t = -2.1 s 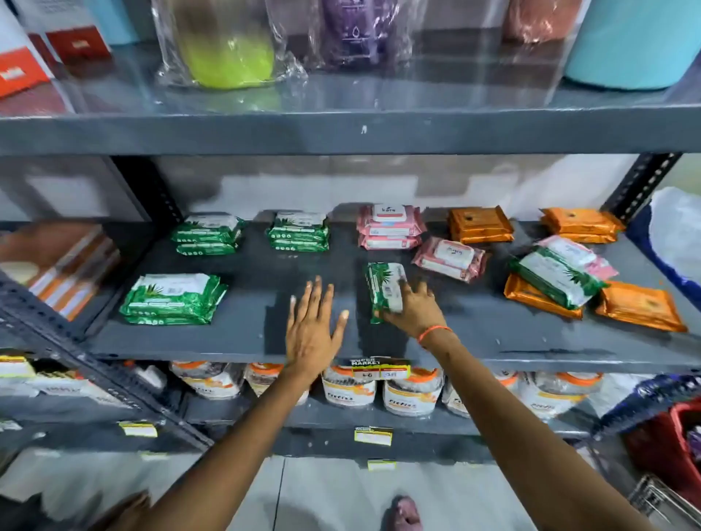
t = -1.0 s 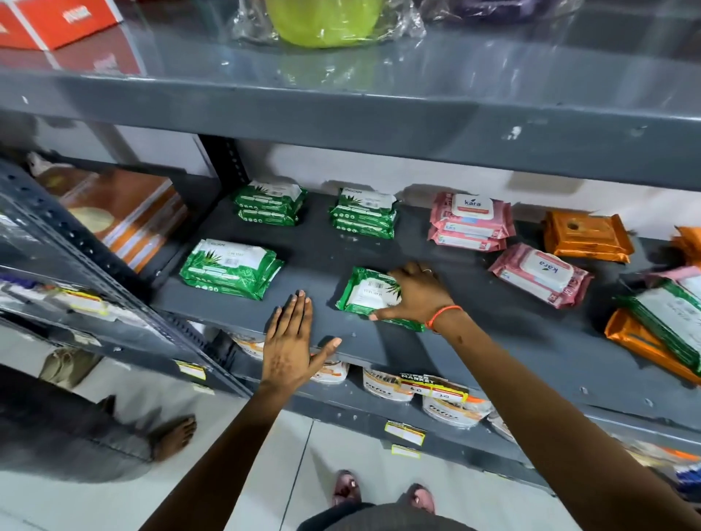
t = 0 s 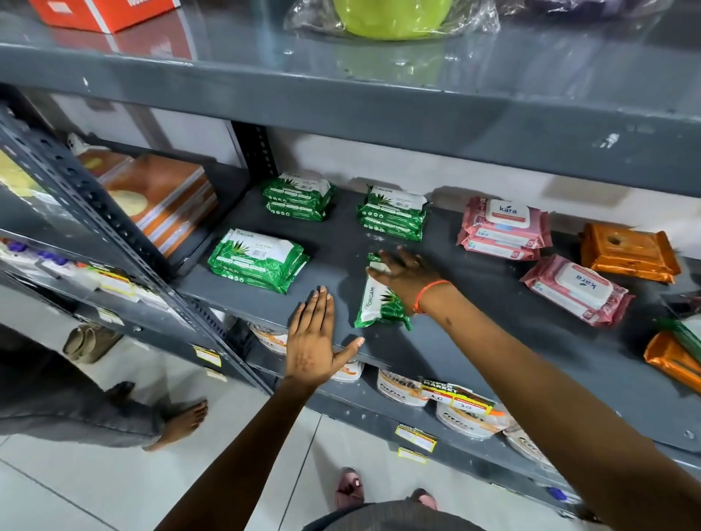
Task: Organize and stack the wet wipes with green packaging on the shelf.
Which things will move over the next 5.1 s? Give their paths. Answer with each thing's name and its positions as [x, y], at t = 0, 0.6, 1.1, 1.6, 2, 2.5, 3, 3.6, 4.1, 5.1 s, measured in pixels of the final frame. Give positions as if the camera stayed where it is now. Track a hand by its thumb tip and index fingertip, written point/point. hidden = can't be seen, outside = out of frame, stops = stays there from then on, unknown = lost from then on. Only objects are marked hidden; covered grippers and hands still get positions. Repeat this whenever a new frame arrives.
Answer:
green wet wipes pack: [382, 296] [363, 291] [368, 293] [366, 300] stops
green wet wipes pack: [687, 333] [687, 333] [687, 333] [687, 333] [684, 335] [491, 306] [369, 282] [365, 291] [364, 283] [372, 281]
left hand: [359, 331]/[325, 300] [359, 330]/[323, 311] [409, 352]/[374, 303] [564, 378]/[514, 328] [595, 394]/[532, 334] [448, 370]/[427, 343] [348, 349]/[320, 313] [345, 347]/[310, 298] [344, 345]/[308, 297] [351, 266]/[322, 263]
right hand: [409, 300]/[370, 264] [355, 310]/[374, 272] [396, 299]/[401, 271] [599, 326]/[600, 294] [687, 356]/outside [496, 321]/[509, 280] [357, 301]/[373, 267] [380, 311]/[354, 263] [354, 296]/[366, 257] [404, 278]/[425, 275]

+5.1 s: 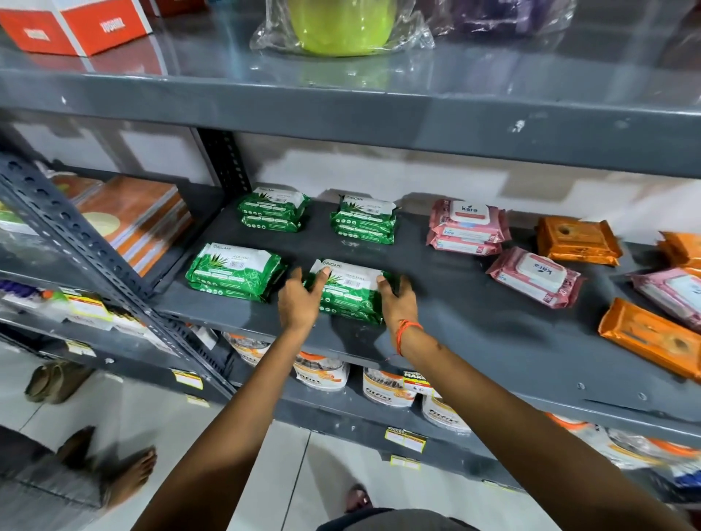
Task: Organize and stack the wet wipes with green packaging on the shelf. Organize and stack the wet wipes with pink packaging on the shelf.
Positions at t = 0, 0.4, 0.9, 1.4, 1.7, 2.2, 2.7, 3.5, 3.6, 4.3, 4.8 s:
pink wet wipes pack: [535, 277] [540, 280] [492, 314] [476, 324] [481, 319] [501, 330] stops
pink wet wipes pack: [674, 294] [674, 294] [674, 294] [674, 294] [674, 294] [683, 299] [661, 283] [456, 310] [460, 307] [464, 298] [462, 302]
left hand: [328, 270]/[300, 270] [413, 289]/[392, 266] [443, 344]/[408, 318] [424, 344]/[404, 322] [436, 347]/[407, 322] [483, 351]/[443, 309] [566, 412]/[549, 366] [438, 347]/[407, 322] [434, 348]/[404, 328] [429, 352]/[404, 333] [443, 344]/[410, 316]
right hand: [379, 277]/[399, 274] [495, 277]/[520, 245] [491, 307]/[507, 296] [468, 345]/[463, 291] [458, 324]/[465, 284] [662, 296]/[688, 287] [694, 303]/outside [501, 298]/[481, 283] [503, 278]/[484, 265] [462, 324]/[479, 294] [481, 335]/[465, 280]

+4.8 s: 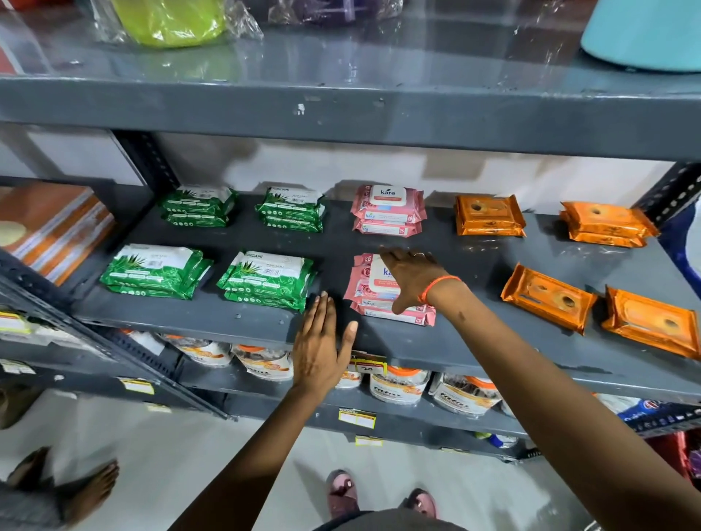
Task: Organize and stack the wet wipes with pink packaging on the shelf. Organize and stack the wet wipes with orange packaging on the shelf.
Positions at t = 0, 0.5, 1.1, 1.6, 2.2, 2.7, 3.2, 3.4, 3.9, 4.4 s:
orange wet wipes pack: [549, 298] [549, 298] [549, 298] [568, 300] [579, 316] [613, 320] [685, 325] stops
orange wet wipes pack: [651, 322] [651, 322] [651, 322] [651, 322] [651, 322] [651, 322] [651, 322] [646, 319] [538, 301] [519, 305]
left hand: [353, 322]/[331, 299] [380, 267]/[357, 250] [375, 266]/[353, 250] [458, 296]/[445, 266] [509, 349]/[463, 302] [513, 373]/[465, 301] stops
right hand: [393, 310]/[379, 260] [401, 269]/[431, 254] [418, 262]/[428, 253] [481, 290]/[503, 261] [551, 310]/[561, 302] [509, 336]/[502, 284] [597, 311]/[599, 277] [626, 332]/[614, 287] [519, 279]/[542, 284] [542, 333]/[512, 289]

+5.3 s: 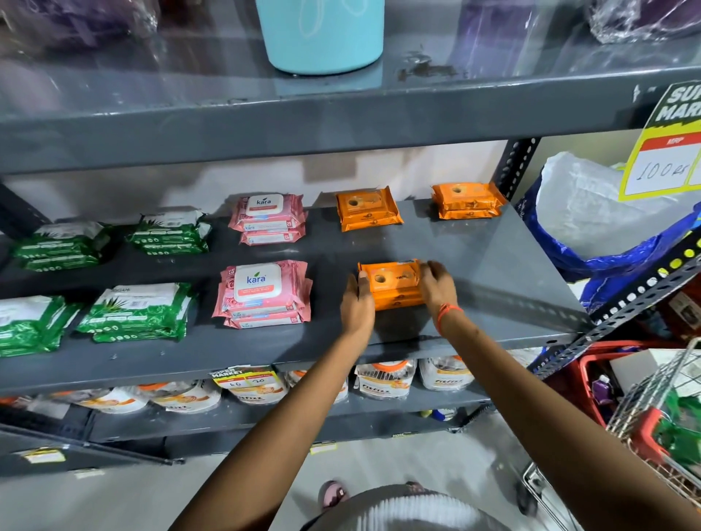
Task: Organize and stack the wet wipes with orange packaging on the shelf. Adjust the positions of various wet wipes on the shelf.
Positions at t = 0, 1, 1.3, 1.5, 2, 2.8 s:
left hand: [366, 275]/[364, 277] [263, 270]/[251, 256] [239, 284]/[239, 291] [246, 282]/[248, 298] [212, 278]/[199, 281] [117, 303]/[108, 310]
right hand: [419, 262]/[417, 266] [315, 270]/[321, 273] [283, 271]/[293, 283] [295, 272]/[300, 287] [260, 266]/[290, 251] [146, 302]/[186, 295]

